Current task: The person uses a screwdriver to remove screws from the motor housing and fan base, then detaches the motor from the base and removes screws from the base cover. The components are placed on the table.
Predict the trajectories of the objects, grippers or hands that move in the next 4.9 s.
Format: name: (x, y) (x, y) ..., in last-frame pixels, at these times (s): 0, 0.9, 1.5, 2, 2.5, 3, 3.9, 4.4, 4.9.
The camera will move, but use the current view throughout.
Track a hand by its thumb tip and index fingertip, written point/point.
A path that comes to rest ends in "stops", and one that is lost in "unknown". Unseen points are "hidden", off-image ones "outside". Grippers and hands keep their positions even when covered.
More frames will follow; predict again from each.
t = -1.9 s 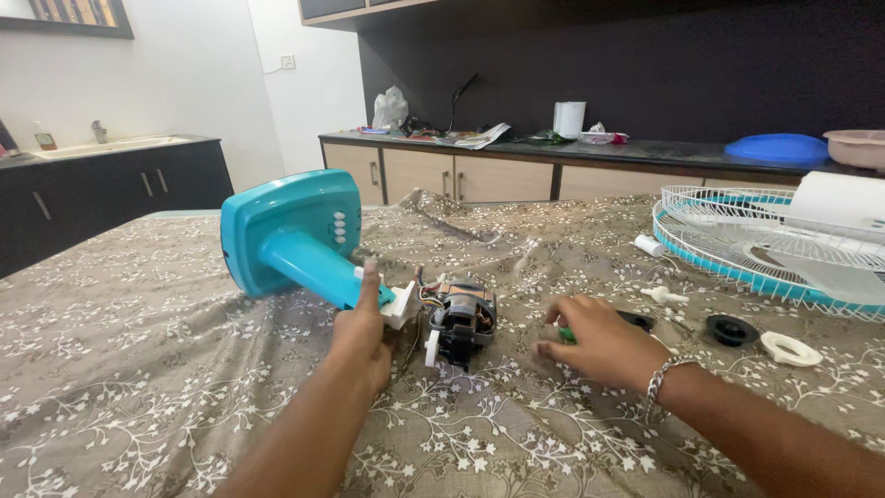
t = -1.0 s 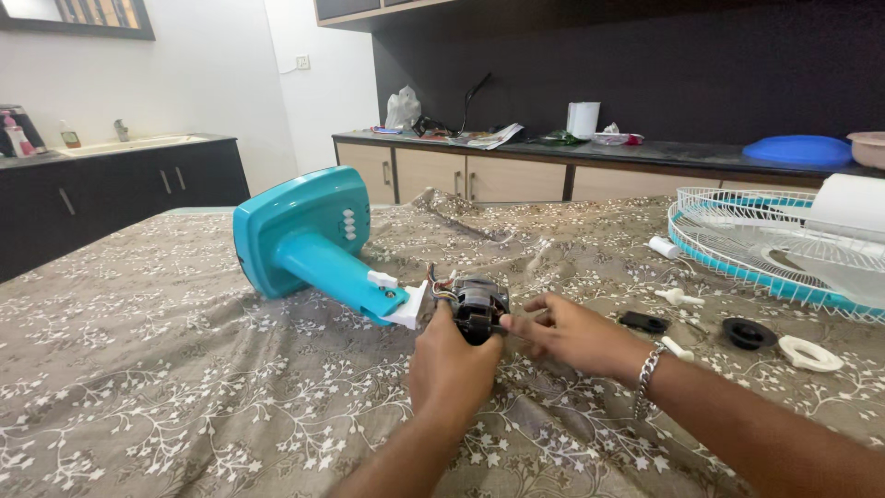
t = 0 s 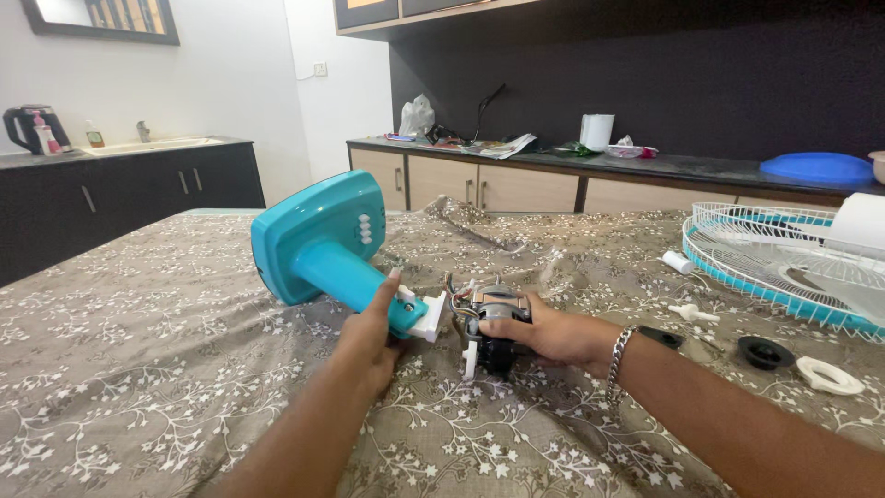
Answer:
turquoise fan base with motor: (346, 277) (326, 251) (290, 253) (307, 242) (349, 244) (383, 245) (322, 273) (336, 248) (321, 281)
left hand: (389, 275)/(389, 295) (324, 262)/(377, 264) (308, 271)/(351, 261) (336, 251)/(380, 240) (387, 236)/(403, 241) (367, 224)/(417, 237) (384, 260)/(378, 264) (418, 256)/(391, 249) (404, 272)/(389, 275)
right hand: (481, 323)/(500, 298) (488, 349)/(516, 247) (495, 373)/(507, 307) (502, 329)/(548, 232) (550, 287)/(535, 252) (475, 333)/(507, 251) (551, 278)/(520, 271) (523, 296)/(528, 273) (531, 298)/(549, 271)

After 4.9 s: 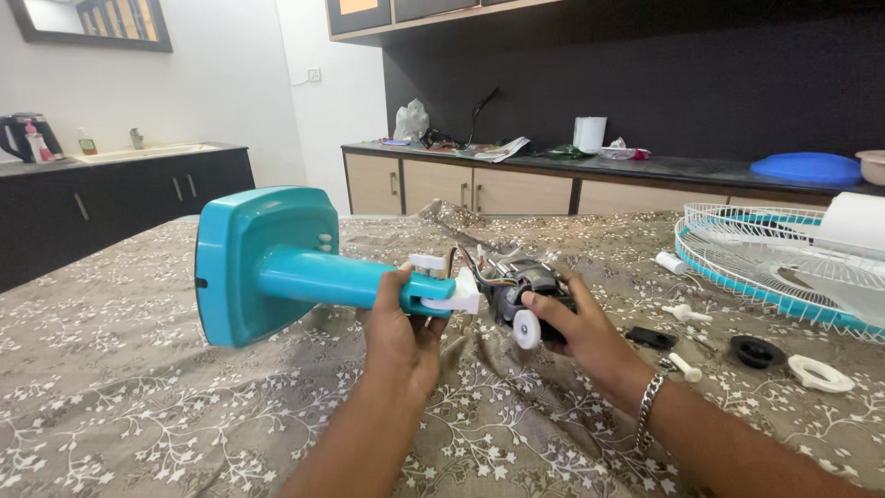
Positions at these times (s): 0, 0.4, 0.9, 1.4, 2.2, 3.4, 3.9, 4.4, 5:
turquoise fan base with motor: (321, 278) (335, 225) (354, 270) (355, 290) (343, 273) (341, 273) (351, 280) (349, 282) (340, 296)
green screwdriver: (629, 344) (629, 344) (629, 344) (629, 344) (629, 344) (629, 344) (632, 342) (640, 315) (471, 289)
white wing knob bolt: (426, 261) (426, 261) (426, 261) (426, 261) (426, 261) (426, 261) (426, 261) (426, 261) (445, 302)
left hand: (405, 270)/(389, 273) (406, 216)/(405, 220) (422, 280)/(425, 283) (385, 288)/(349, 296) (406, 287)/(371, 273) (401, 291)/(372, 278) (402, 289)/(377, 308) (415, 280)/(418, 294) (417, 298)/(429, 301)
right hand: (532, 297)/(549, 272) (516, 252)/(534, 226) (530, 295)/(533, 288) (602, 301)/(611, 306) (715, 352)/(723, 336) (675, 340)/(680, 335) (626, 338)/(636, 328) (623, 299)/(625, 321) (450, 325)/(453, 288)

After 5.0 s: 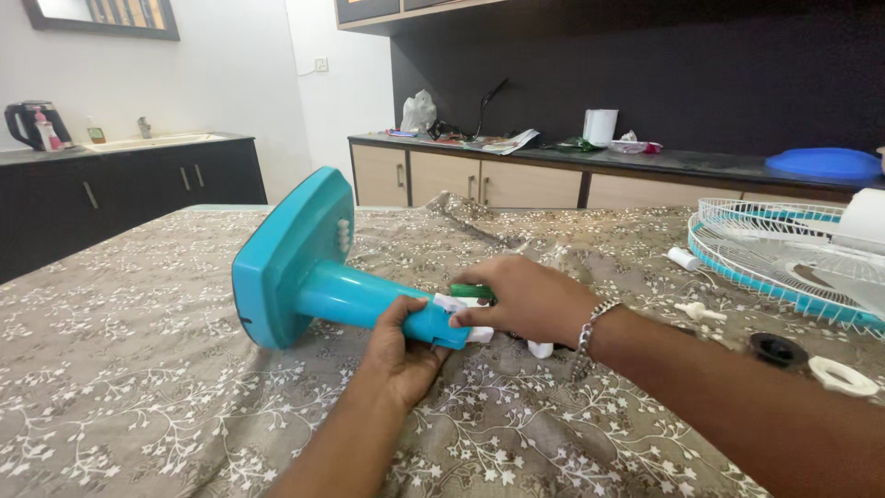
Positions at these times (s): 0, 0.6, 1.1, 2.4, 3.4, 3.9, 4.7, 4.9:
turquoise fan base with motor: (343, 295) (348, 281) (346, 281) (344, 285) (373, 267) (365, 292) stops
green screwdriver: (477, 292) (471, 278) (467, 291) (580, 290) (636, 262) (614, 280) (510, 293) (501, 287)
white wing knob bolt: (449, 303) (452, 317) (444, 320) (486, 290) (486, 290) (486, 290) (475, 298) (480, 299)
left hand: (420, 297)/(432, 300) (422, 299)/(433, 284) (422, 305)/(427, 282) (420, 303)/(421, 276) (456, 284)/(460, 254) (445, 303)/(447, 274) (441, 283)/(446, 283) (442, 295)/(443, 294)
right hand: (454, 326)/(457, 288) (445, 314)/(459, 280) (440, 311)/(466, 290) (577, 300)/(569, 281) (617, 256)/(604, 284) (593, 271)/(587, 300) (474, 303)/(509, 310) (476, 308)/(491, 289)

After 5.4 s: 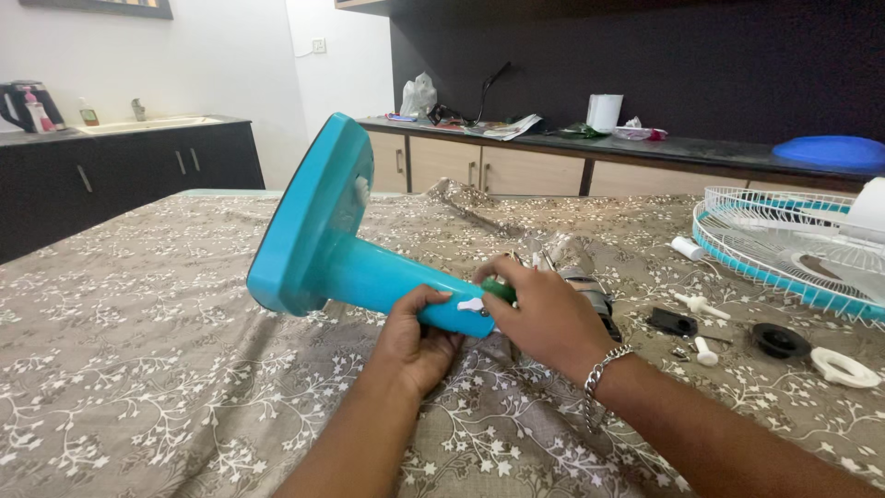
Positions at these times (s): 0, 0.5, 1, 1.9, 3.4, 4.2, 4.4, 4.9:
green screwdriver: (501, 289) (483, 315) (494, 300) (487, 311) (712, 259) (711, 270) (623, 256) (574, 248)
white wing knob bolt: (470, 304) (478, 304) (482, 288) (479, 296) (694, 244) (743, 347) stops
left hand: (441, 293)/(446, 291) (440, 294)/(445, 292) (425, 268)/(440, 280) (437, 276)/(445, 282) (436, 276)/(445, 275) (432, 268)/(444, 275) (416, 261)/(442, 274) (419, 265)/(440, 276)
right hand: (486, 301)/(484, 293) (490, 322)/(458, 296) (473, 313)/(498, 303) (480, 326)/(479, 293) (675, 279)/(700, 290) (667, 271)/(670, 292) (605, 257)/(606, 286) (558, 261)/(551, 279)

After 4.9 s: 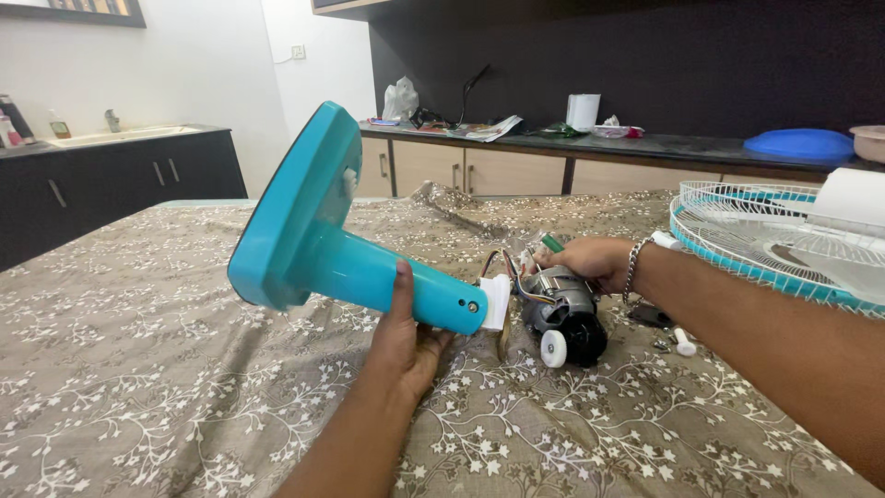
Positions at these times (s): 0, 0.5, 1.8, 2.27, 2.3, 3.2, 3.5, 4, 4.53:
turquoise fan base with motor: (353, 270) (339, 260) (359, 247) (348, 258) (347, 259) (341, 251) stops
green screwdriver: (553, 245) (582, 175) (609, 399) (598, 225) (582, 221) (522, 247) (528, 247) (500, 253) (491, 267)
left hand: (399, 267)/(421, 277) (377, 265)/(393, 268) (463, 258)/(452, 256) (459, 272)/(447, 261) (458, 272)/(447, 261) (453, 268)/(449, 263) stops
right hand: (538, 258)/(532, 276) (555, 189)/(550, 199) (582, 423)/(563, 385) (572, 224)/(572, 244) (557, 222)/(560, 233) (502, 265)/(524, 230) (505, 265)/(531, 235) (494, 247)/(487, 217) (501, 254)/(489, 246)

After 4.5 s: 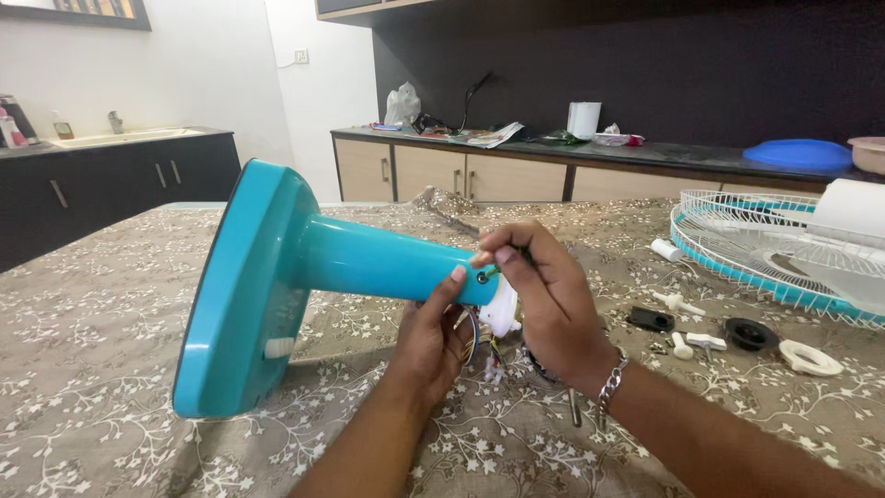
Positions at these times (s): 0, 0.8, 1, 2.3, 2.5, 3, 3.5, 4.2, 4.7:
green screwdriver: (495, 270) (490, 260) (487, 249) (504, 262) (504, 257) (504, 265) (510, 252) (505, 253) (503, 260)
right hand: (504, 257)/(493, 249) (492, 231)/(477, 216) (471, 265)/(468, 225) (501, 270)/(493, 242) (512, 265)/(502, 228) (498, 279)/(493, 243) (502, 268)/(498, 230) (501, 270)/(492, 224) (507, 265)/(498, 225)

